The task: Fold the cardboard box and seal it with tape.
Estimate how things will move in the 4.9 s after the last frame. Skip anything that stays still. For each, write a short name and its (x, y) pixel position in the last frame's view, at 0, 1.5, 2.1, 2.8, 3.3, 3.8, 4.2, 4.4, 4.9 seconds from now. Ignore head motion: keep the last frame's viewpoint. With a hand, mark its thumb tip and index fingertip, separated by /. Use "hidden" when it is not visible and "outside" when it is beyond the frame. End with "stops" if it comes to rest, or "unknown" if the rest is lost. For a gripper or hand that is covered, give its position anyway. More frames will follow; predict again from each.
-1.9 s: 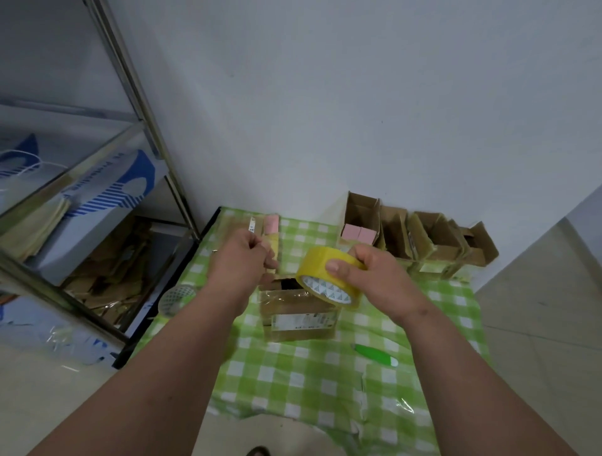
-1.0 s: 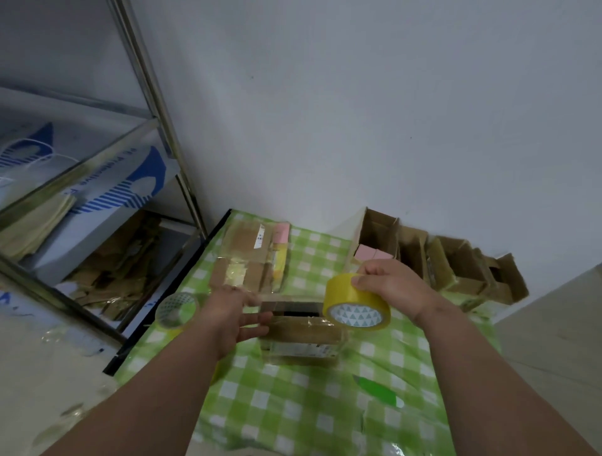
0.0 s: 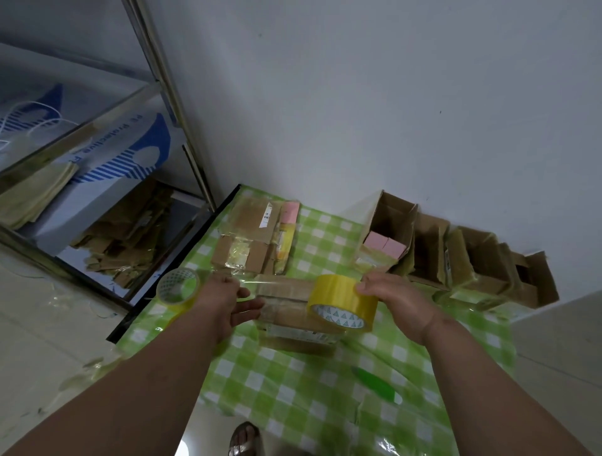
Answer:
yellow tape roll: (341, 302) (364, 300) (365, 300) (365, 303) (367, 302) (400, 308) (379, 315) (375, 312) (365, 314)
small brown cardboard box: (296, 315) (296, 315) (296, 315) (302, 314) (308, 316) (314, 316) (315, 315) (306, 316) (301, 318)
left hand: (235, 283)/(241, 280) (247, 290)/(234, 285) (249, 297)/(250, 302) (276, 283)/(253, 257) (327, 334)/(295, 270) (324, 329)/(295, 271) (329, 328)/(295, 272) (281, 289)/(252, 267) (272, 297)/(258, 282)
right hand: (354, 287)/(371, 293) (349, 275)/(376, 286) (349, 277)/(374, 286) (347, 279)/(370, 290) (370, 286)/(386, 300) (395, 286)/(411, 299) (367, 288)/(386, 302) (361, 284)/(371, 297) (355, 296)/(365, 304)

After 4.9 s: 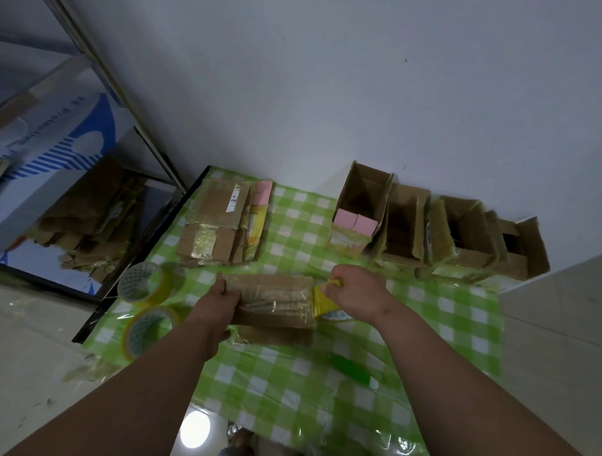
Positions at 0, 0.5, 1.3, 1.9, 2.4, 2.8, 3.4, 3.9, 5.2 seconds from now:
yellow tape roll: (332, 302) (319, 349) (285, 360) (296, 398) (296, 394) stops
small brown cardboard box: (269, 307) (279, 279) (297, 279) (306, 278) (305, 274) (303, 275) (311, 280) stops
green utility knife: (354, 370) (354, 370) (354, 370) (354, 370) (354, 370) (354, 370) (349, 368) (362, 352) (325, 343)
left hand: (235, 288)/(222, 272) (259, 240)/(258, 225) (281, 326)/(311, 288) (286, 322)/(319, 287) (307, 313)/(317, 285) (295, 327)/(305, 281) (298, 359)/(295, 347) (297, 364)/(300, 351) (299, 346)/(297, 350)
right hand: (321, 282)/(332, 291) (319, 329)/(327, 337) (280, 360)/(283, 363) (303, 379)/(316, 409) (297, 385)/(300, 395) (303, 395)/(307, 390) (353, 376)/(355, 355) (363, 358)/(366, 355) (326, 339)/(331, 340)

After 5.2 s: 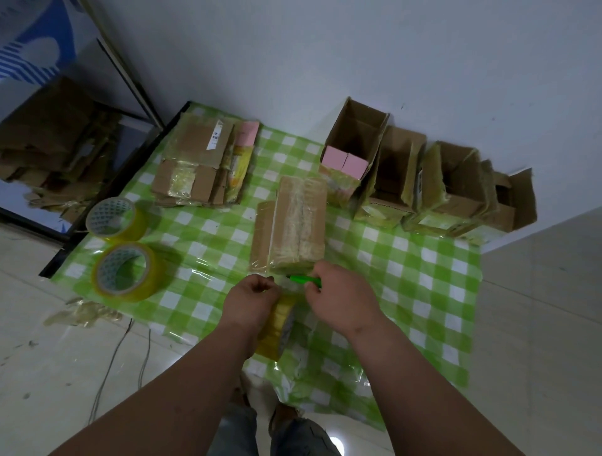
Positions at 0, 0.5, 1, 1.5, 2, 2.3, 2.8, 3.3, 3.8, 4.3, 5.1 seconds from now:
yellow tape roll: (275, 328) (279, 332) (281, 331) (296, 331) (324, 320) (328, 316) (326, 323) (327, 313) (309, 279) (350, 269) (388, 263)
green utility knife: (305, 279) (330, 296) (342, 304) stops
left hand: (279, 286)/(277, 290) (286, 290)/(283, 295) (286, 288)/(282, 287) (290, 260)/(307, 230) (280, 264)/(291, 235) (269, 267)/(293, 227) (319, 277)/(321, 276) (300, 263)/(297, 272) (270, 238)/(269, 245) (264, 235)/(266, 238) (254, 244)/(256, 249)
right hand: (306, 278)/(312, 280) (338, 308)/(335, 288) (296, 293)/(297, 304) (306, 293)/(304, 305) (329, 277)/(332, 291) (330, 271)/(330, 285) (324, 274)/(327, 288) (317, 277)/(330, 254) (314, 275)/(329, 291) (361, 256)/(379, 262) (374, 236)/(388, 251)

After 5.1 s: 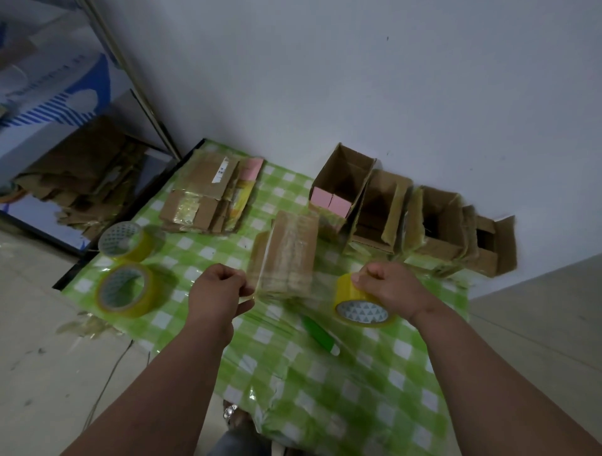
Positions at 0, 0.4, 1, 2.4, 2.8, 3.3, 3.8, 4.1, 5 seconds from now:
yellow tape roll: (362, 300) (357, 303) (321, 287) (303, 289) (305, 290) (304, 291) (304, 293) (302, 290) (298, 295)
small brown cardboard box: (286, 255) (286, 255) (286, 255) (265, 251) (266, 254) (265, 256) (266, 254) stops
left hand: (239, 274)/(239, 278) (239, 278)/(240, 283) (233, 283)/(233, 291) (256, 295)/(252, 282) (253, 294)/(246, 285) (243, 293)/(247, 282) (258, 294)/(257, 259) (257, 292)/(257, 260) (253, 291)/(256, 258)
right hand: (350, 273)/(364, 288) (344, 274)/(354, 287) (316, 274)/(318, 271) (282, 292)/(295, 283) (292, 297)/(295, 289) (281, 292)/(295, 292) (273, 295)/(297, 293) (273, 295)/(297, 290) (290, 292)/(298, 289)

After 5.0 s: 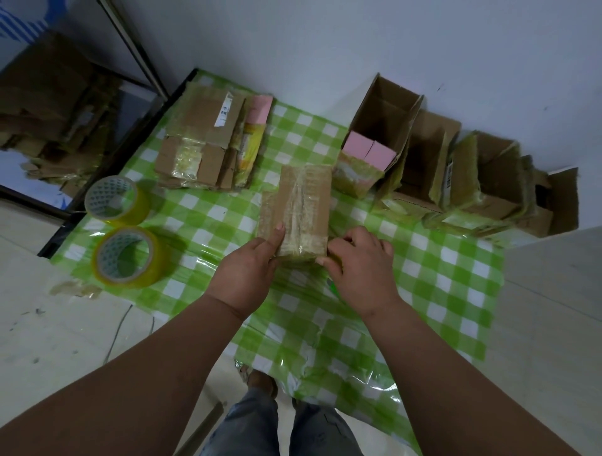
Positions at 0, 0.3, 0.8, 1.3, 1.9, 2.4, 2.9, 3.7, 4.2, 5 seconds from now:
yellow tape roll: (333, 262) (331, 263) (296, 274) (297, 277) (309, 300) (316, 302) stops
green utility knife: (335, 289) (335, 289) (335, 289) (335, 289) (335, 289) (342, 289) (348, 289) (303, 264) (290, 260) (306, 257)
left hand: (279, 257)/(281, 220) (264, 247)/(268, 214) (263, 229)/(250, 192) (283, 243)/(269, 208) (279, 237)/(267, 200) (293, 270)/(269, 203) (292, 275)/(271, 207) (285, 273)/(265, 207) (284, 274)/(265, 208) (291, 274)/(266, 206)
right hand: (321, 258)/(329, 254) (312, 263)/(317, 259) (297, 283)/(288, 254) (300, 285)/(300, 290) (308, 289)/(314, 308) (329, 285)/(328, 293) (350, 290)/(347, 283) (307, 261)/(299, 258) (295, 256)/(294, 260) (314, 253)/(314, 258)

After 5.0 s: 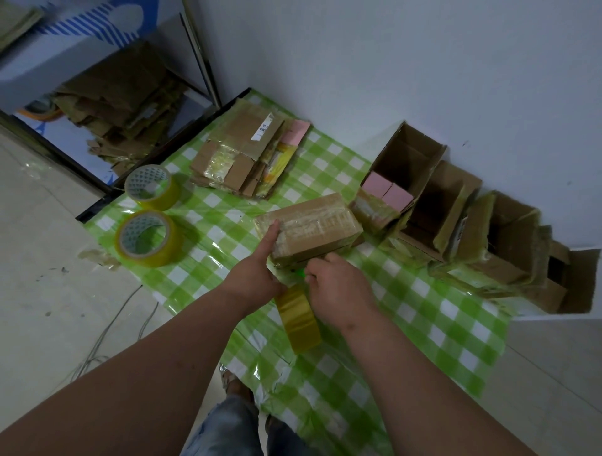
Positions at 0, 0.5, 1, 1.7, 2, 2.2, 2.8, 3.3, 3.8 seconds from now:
yellow tape roll: (298, 320) (300, 322) (299, 322) (327, 299) (341, 276) (338, 278) (331, 292) (258, 349) (247, 340)
small brown cardboard box: (309, 229) (310, 230) (308, 229) (310, 228) (310, 228) (307, 228) (284, 219) (262, 252) (263, 249)
green utility knife: (299, 274) (328, 303) (328, 309) (329, 319) stops
left hand: (284, 288)/(276, 219) (287, 294)/(276, 220) (286, 278)/(277, 220) (289, 259)/(277, 218) (285, 263)/(278, 217) (278, 258)/(274, 211) (226, 230)/(243, 180) (215, 244)/(227, 233) (230, 239)/(211, 202)
right hand: (309, 273)/(309, 277) (330, 302)/(324, 291) (290, 284)/(292, 289) (334, 259)/(334, 264) (351, 235)/(351, 242) (351, 234)/(350, 245) (342, 240)/(342, 254) (278, 302)/(279, 315) (284, 306)/(277, 317)

